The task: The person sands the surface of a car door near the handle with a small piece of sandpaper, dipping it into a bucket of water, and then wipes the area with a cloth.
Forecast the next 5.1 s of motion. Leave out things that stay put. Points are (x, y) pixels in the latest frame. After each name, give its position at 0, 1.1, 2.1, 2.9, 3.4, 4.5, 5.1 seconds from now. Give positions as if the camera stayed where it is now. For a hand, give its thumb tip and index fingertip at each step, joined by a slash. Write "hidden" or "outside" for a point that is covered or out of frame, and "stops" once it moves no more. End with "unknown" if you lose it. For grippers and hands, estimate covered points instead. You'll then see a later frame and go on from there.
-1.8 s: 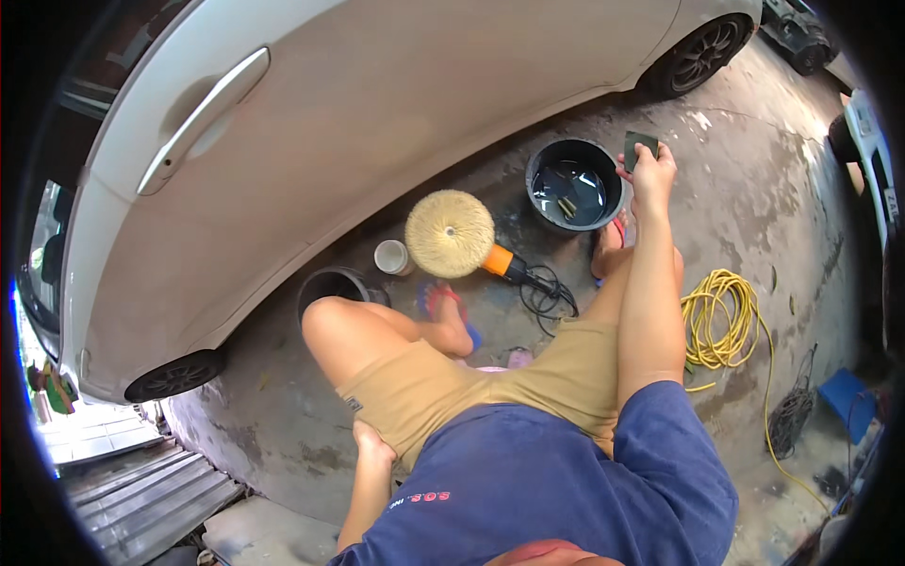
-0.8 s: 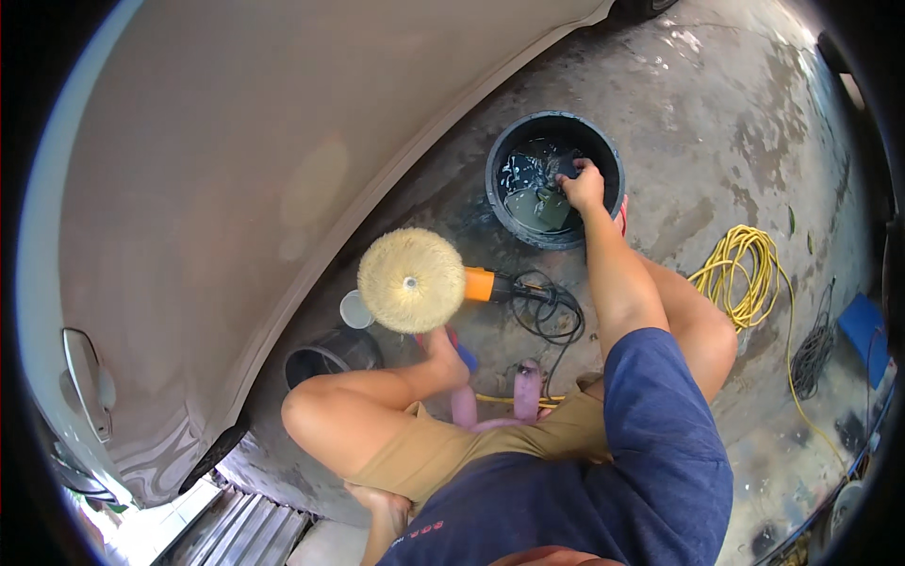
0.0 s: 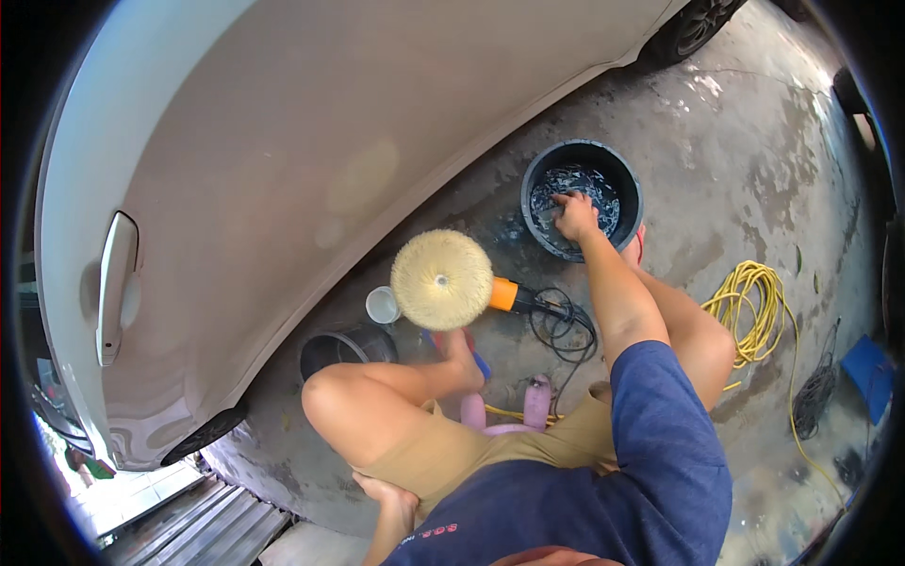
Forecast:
small folded piece of dark sandpaper: (560, 209) (584, 175) (606, 162) (560, 183) (505, 141) (448, 159) (143, 139)
left hand: (351, 470)/(374, 444) (352, 459)/(377, 434) (360, 460)/(367, 439) (530, 169)/(515, 153) (479, 138)/(479, 138) (392, 160)/(400, 162) (242, 222)/(231, 206)
right hand: (555, 217)/(559, 198) (586, 188)/(602, 173) (619, 171)/(619, 160) (562, 163)/(554, 129) (497, 133)/(496, 107) (423, 172)/(434, 145) (146, 147)/(159, 147)

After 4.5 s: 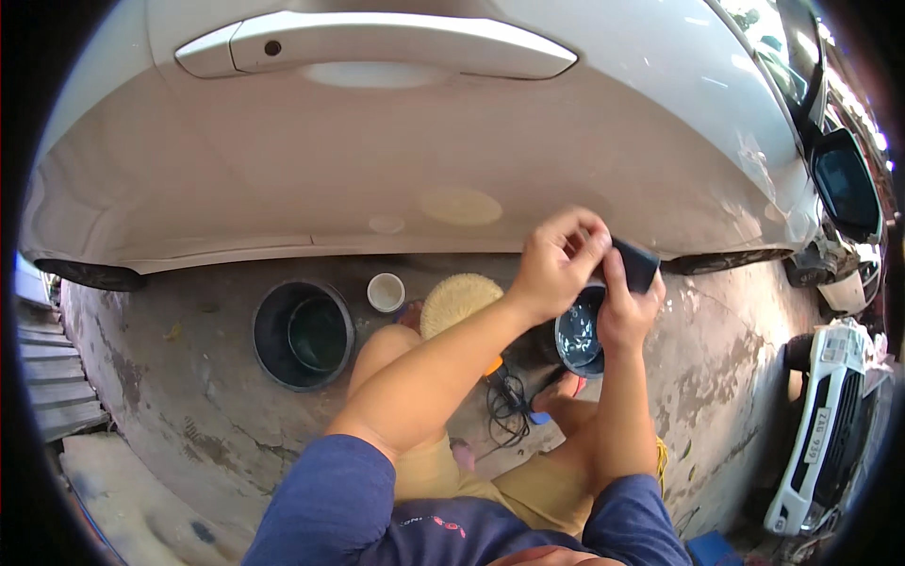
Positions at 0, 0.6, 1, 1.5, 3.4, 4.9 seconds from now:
small folded piece of dark sandpaper: (633, 265) (648, 97) (651, 88) (650, 92) (657, 65) (655, 107)
left hand: (609, 238)/(606, 241) (543, 179)/(529, 152) (536, 168)/(522, 147) (539, 168)/(525, 148) (577, 180)/(562, 170) (537, 156)/(556, 181)
right hand: (611, 257)/(616, 246) (607, 72)/(605, 86) (616, 67)/(614, 79) (621, 70)/(617, 81) (612, 54)/(615, 61) (617, 104)/(620, 115)

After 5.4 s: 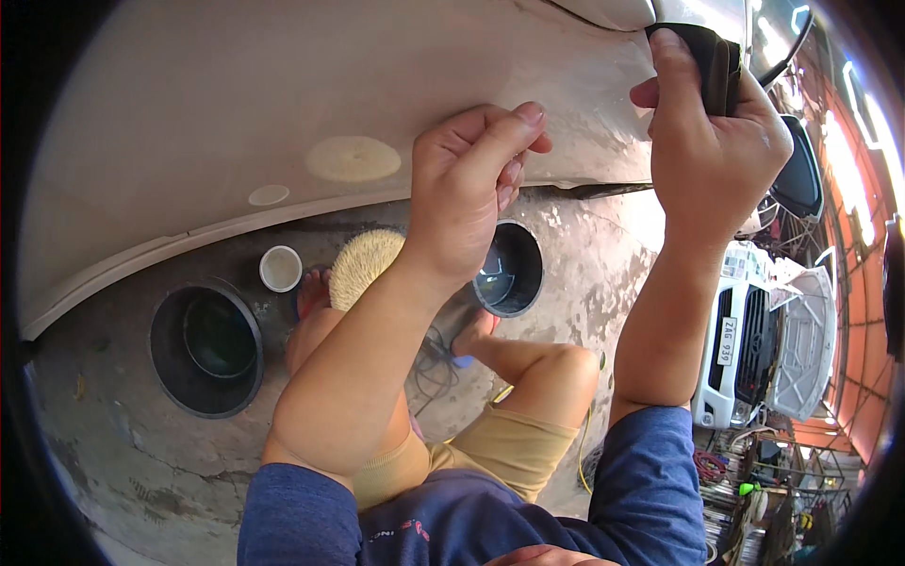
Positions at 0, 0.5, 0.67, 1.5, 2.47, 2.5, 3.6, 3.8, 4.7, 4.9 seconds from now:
small folded piece of dark sandpaper: (700, 67) (694, 58) (691, 59) (697, 56) (694, 54) (701, 55) (534, 260) (498, 258) (492, 252) (486, 264)
left hand: (526, 119)/(545, 151) (522, 121)/(545, 148) (520, 120)/(545, 148) (526, 107)/(537, 152) (529, 112)/(536, 152) (528, 112)/(536, 152) (600, 135)/(642, 48) (560, 110)/(608, 24) (294, 345)/(249, 321) (434, 288)/(416, 263)
right hand: (659, 35)/(654, 49) (663, 36)/(652, 63) (659, 35)/(651, 70) (661, 37)/(654, 69) (671, 34)/(664, 57) (670, 35)/(665, 57) (524, 254)/(522, 249) (492, 254)/(488, 252) (480, 251)/(480, 246) (476, 260)/(474, 254)

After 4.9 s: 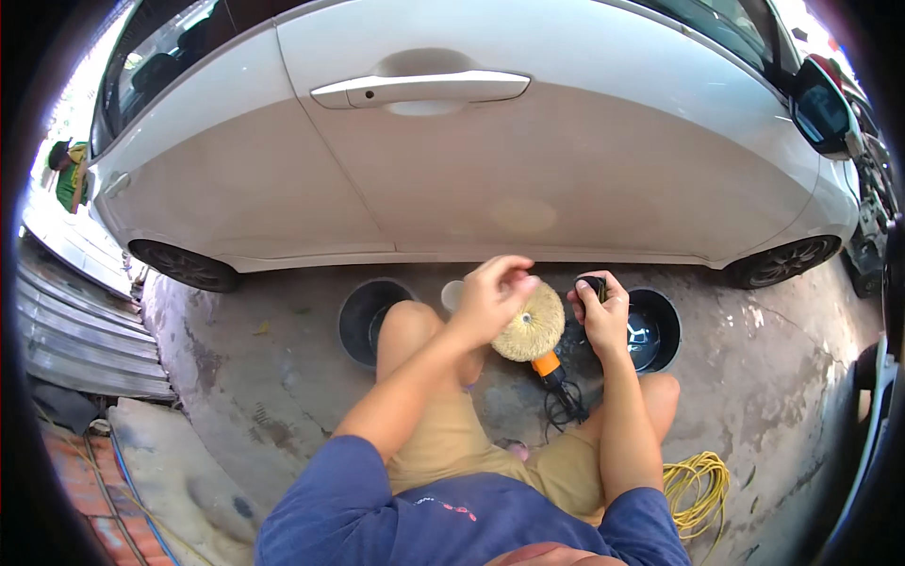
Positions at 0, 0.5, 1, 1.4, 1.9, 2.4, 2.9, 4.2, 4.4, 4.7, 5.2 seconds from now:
small folded piece of dark sandpaper: (591, 289) (582, 224) (588, 96) (586, 88) (578, 97) (579, 94) (583, 89) (573, 109) (572, 110) (573, 102) (578, 109)
left hand: (529, 278)/(522, 262) (561, 208)/(559, 211) (565, 171)/(568, 172) (570, 170)/(572, 174) (565, 172)/(567, 175) (567, 173)/(569, 177) (569, 175)/(572, 179) stops
right hand: (581, 283)/(582, 280) (571, 220)/(570, 222) (567, 89)/(577, 108) (565, 87)/(576, 108) (561, 91)/(575, 115) (560, 90)/(574, 113) (563, 88)/(576, 115) (579, 93)/(555, 80) (576, 93)/(555, 80) (572, 93)/(555, 80) (590, 103)/(556, 82)

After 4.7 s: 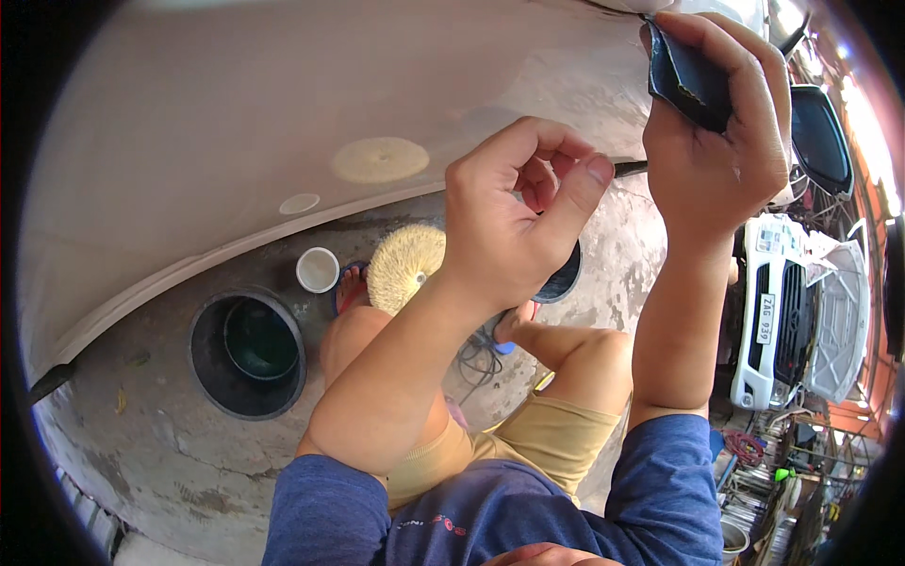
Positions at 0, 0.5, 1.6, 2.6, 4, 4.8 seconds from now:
small folded piece of dark sandpaper: (687, 78) (671, 80) (674, 82) (698, 71) (704, 59) (691, 80)
right hand: (672, 49)/(682, 27) (678, 72)/(666, 20) (664, 66)/(657, 22) (666, 17)/(659, 36) (686, 25)/(694, 10) (667, 38)/(680, 32)

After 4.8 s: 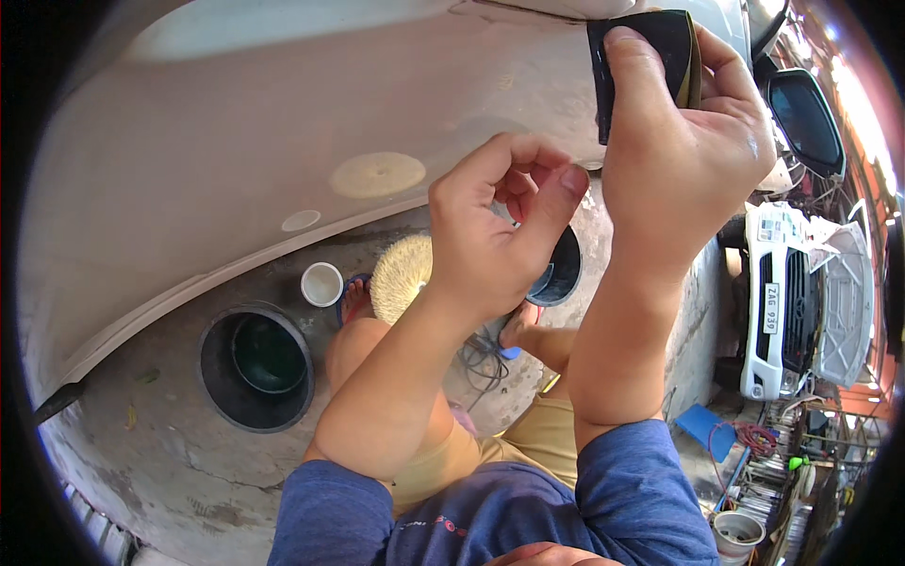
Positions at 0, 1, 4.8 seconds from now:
small folded piece of dark sandpaper: (649, 67) (629, 81) (545, 90)
left hand: (577, 175)/(566, 173) (579, 241)/(568, 219) unknown
right hand: (621, 29)/(634, 21) (588, 32)/(611, 34) (516, 44)/(563, 63)

